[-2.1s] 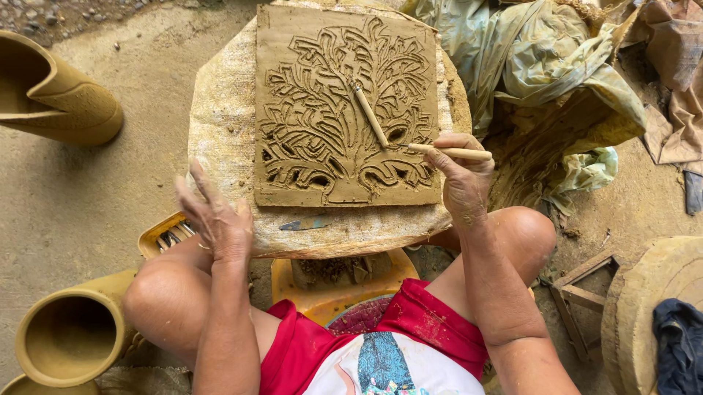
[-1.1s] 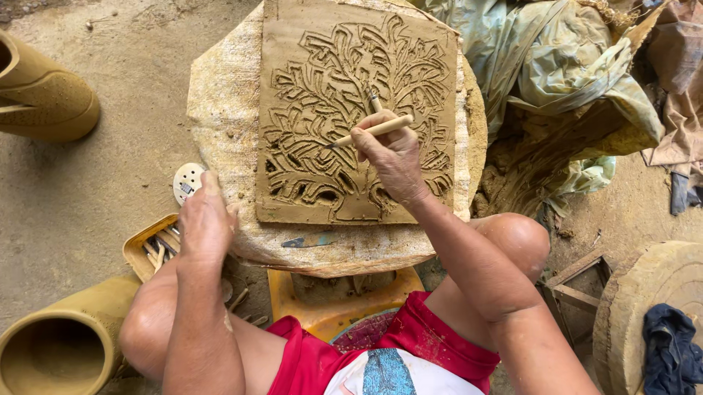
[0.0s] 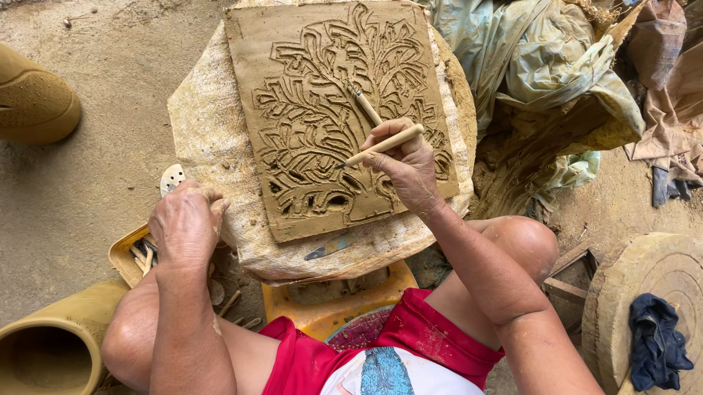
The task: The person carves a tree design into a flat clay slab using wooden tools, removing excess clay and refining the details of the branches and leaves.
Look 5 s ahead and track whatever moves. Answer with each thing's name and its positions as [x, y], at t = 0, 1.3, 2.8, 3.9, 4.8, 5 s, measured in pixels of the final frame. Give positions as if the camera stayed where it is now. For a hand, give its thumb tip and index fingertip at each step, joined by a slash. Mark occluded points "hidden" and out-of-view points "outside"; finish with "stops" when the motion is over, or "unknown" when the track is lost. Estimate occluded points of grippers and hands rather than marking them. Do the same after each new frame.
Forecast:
wooden-handled carving knife: [382, 146] [379, 146] [395, 222] [467, 250] [470, 146] [451, 157]
clay slab with carved tree: [341, 118] [325, 109] [329, 106] [341, 116] [340, 101] [326, 110]
round sack-covered turntable: [324, 138] [329, 138] [332, 129] [347, 136] [344, 123] [333, 129]
left hand: [226, 210]/[216, 203] [258, 231]/[196, 158] [240, 206]/[210, 197] [309, 227]/[288, 190] [333, 245]/[336, 182] [309, 232]/[351, 184]
right hand: [369, 151]/[376, 134] [366, 156]/[370, 145] [406, 229]/[398, 214] [458, 244]/[455, 237] [449, 140]/[453, 140] [424, 159]/[427, 163]

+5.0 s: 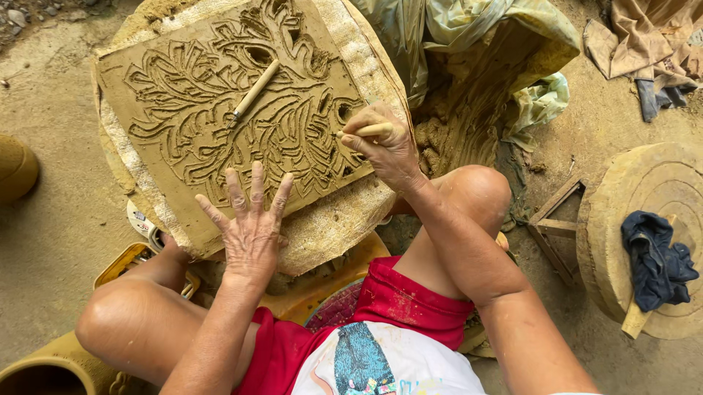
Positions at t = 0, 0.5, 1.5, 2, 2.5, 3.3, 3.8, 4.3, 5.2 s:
wooden-handled carving knife: [367, 131] [375, 134] [347, 147] [338, 147] [310, 153] [308, 145] [304, 148] [305, 150] [296, 155]
clay slab with carved tree: [238, 112] [230, 114] [228, 112] [238, 115] [231, 118] [225, 117] stops
round sack-covered turntable: [252, 128] [239, 129] [234, 131] [246, 137] [243, 140] stops
left hand: [267, 231]/[288, 177] [285, 247]/[258, 173] [223, 238]/[155, 182] [193, 230]/[126, 212] [187, 226]/[128, 209] [196, 224]/[127, 210] stops
right hand: [342, 138]/[345, 141] [355, 136]/[361, 135] [331, 156]/[335, 147] [321, 154]/[321, 148] [293, 159]/[297, 157] [290, 148]/[297, 148] [286, 150]/[296, 153] [285, 151]/[295, 153] [278, 156]/[276, 141]

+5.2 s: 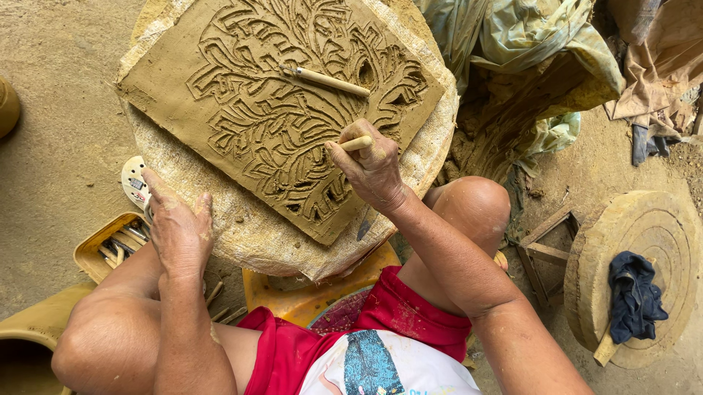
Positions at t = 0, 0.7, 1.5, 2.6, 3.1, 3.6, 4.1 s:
wooden-handled carving knife: [350, 146] [350, 140] [345, 164] [357, 145] [349, 146] [349, 146] [354, 155]
left hand: [207, 196]/[136, 169] [207, 197]/[137, 171] [301, 192]/[271, 168] [215, 234]/[180, 200] [214, 229]/[182, 202] [222, 224]/[182, 202] [243, 192]/[214, 184]
right hand: [327, 142]/[335, 127] [330, 137]/[343, 144] [331, 168]/[339, 163] [334, 139]/[349, 143] [330, 142]/[343, 141] [331, 144]/[348, 151] [339, 157]/[344, 157]

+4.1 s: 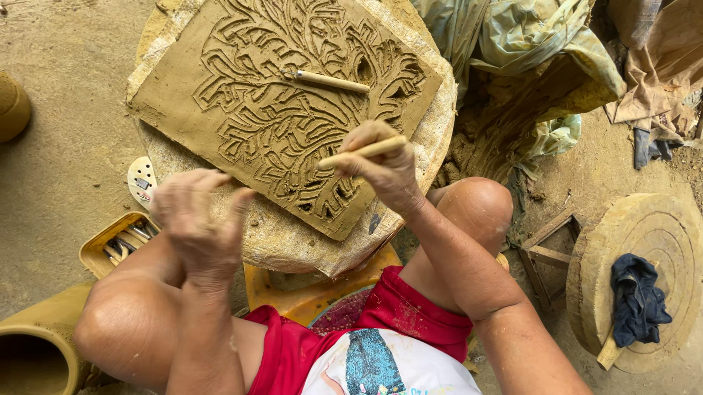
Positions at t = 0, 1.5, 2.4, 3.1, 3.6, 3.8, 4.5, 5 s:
wooden-handled carving knife: [360, 154] [361, 153] [356, 154] [352, 162] [352, 169] [354, 173] [391, 144] [355, 173]
left hand: [251, 188]/[224, 180] [221, 220]/[173, 201] [226, 214]/[170, 194] [225, 209]/[169, 190] [225, 208]/[172, 192] [225, 208]/[170, 190] [201, 177]/[177, 175] [308, 179]/[302, 167]
right hand: [346, 155]/[350, 155] [341, 156]/[353, 153] [335, 158]/[350, 154] [345, 163]/[348, 159] [341, 166]/[346, 163] [338, 171]/[345, 166] [376, 143]/[384, 145] [340, 187]/[344, 180]

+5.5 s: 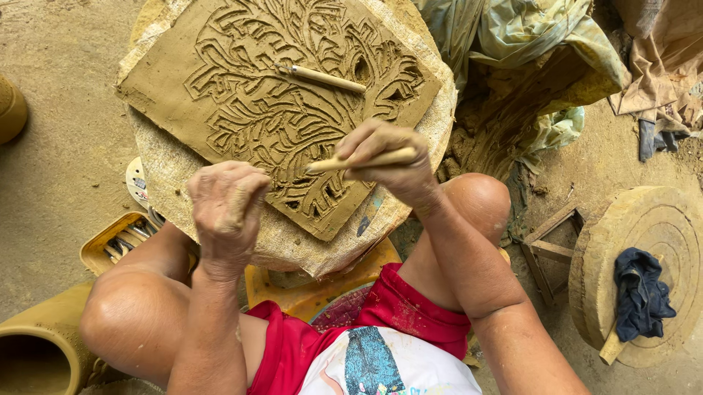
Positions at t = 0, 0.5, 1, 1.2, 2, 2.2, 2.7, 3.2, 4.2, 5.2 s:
wooden-handled carving knife: [360, 161] [357, 152] [359, 144] [356, 142] [340, 148] [340, 148] [341, 146] [342, 147] [339, 148] [343, 166]
left hand: [271, 181]/[265, 177] [208, 227]/[179, 200] [217, 215]/[185, 196] [222, 215]/[189, 201] [211, 218]/[193, 208] [221, 219]/[194, 209] [216, 217]/[186, 204] [229, 215]/[173, 188] [228, 217]/[178, 186] [246, 184]/[236, 179]
right hand: [351, 174]/[357, 168] [334, 155]/[345, 156] [338, 144]/[349, 144] [338, 151]/[343, 142] [318, 149]/[332, 147] [318, 148]/[332, 147] [321, 147]/[332, 146] [322, 147]/[334, 148] [319, 149]/[333, 152] [314, 173]/[322, 173]

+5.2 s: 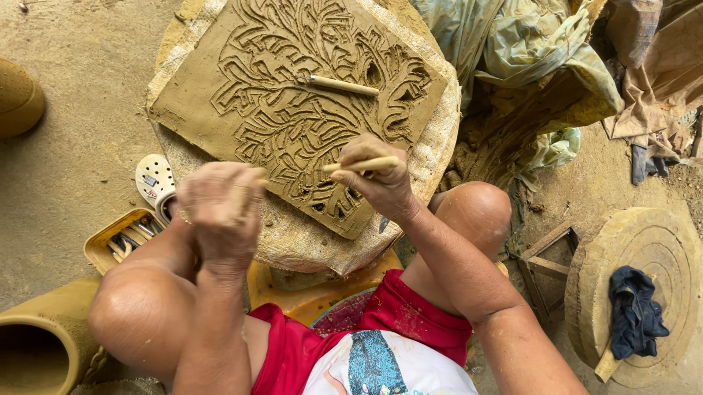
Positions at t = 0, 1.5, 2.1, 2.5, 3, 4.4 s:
wooden-handled carving knife: [360, 166] [369, 152] [357, 160] [358, 156] [352, 155] [356, 134]
left hand: [264, 180]/[255, 174] [239, 222]/[193, 198] [241, 220]/[197, 189] [243, 217]/[199, 188] stops
right hand: [332, 171]/[340, 172] [351, 146]/[355, 139] [335, 156]/[354, 161] [334, 153]/[354, 156] [332, 152]/[352, 158] [339, 134]/[350, 145]

